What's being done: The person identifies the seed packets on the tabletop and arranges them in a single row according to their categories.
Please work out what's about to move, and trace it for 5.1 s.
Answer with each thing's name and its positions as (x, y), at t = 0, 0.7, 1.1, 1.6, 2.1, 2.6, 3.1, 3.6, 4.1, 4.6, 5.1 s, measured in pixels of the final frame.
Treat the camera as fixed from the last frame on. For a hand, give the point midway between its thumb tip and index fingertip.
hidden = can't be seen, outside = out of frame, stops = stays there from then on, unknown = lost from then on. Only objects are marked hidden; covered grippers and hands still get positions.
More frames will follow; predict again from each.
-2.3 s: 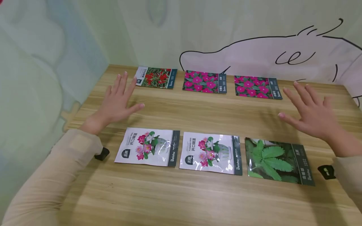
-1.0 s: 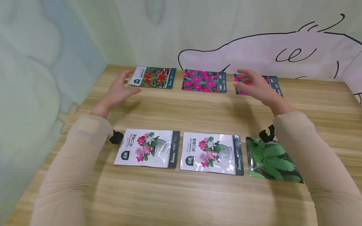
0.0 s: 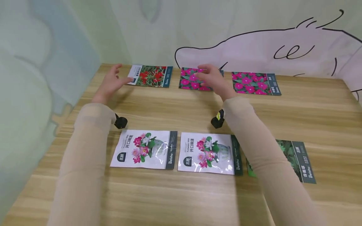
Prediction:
red balsam flower seed packet: (149, 76) (149, 76) (150, 76) (151, 76) (152, 80) (150, 71) (151, 68) (150, 72) (149, 87) (140, 92) (138, 96)
left hand: (123, 72) (126, 75) (124, 74) (125, 73) (121, 73) (117, 66) (141, 70) (141, 74) (137, 85) (124, 88) (122, 93)
right hand: (190, 72) (177, 73) (171, 74) (168, 78) (165, 82) (165, 81) (156, 83) (164, 80) (156, 87) (148, 94) (147, 97)

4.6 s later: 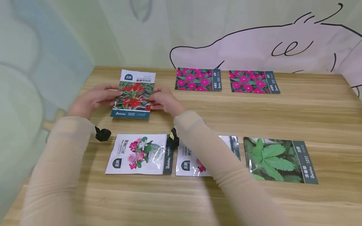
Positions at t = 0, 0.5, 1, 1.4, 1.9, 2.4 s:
red balsam flower seed packet: (134, 95) (132, 99) (131, 102) stops
left hand: (118, 91) (116, 96) (113, 96) (112, 92) (132, 81) (146, 78)
right hand: (143, 96) (142, 99) (143, 99) (144, 98) (163, 85) (189, 75)

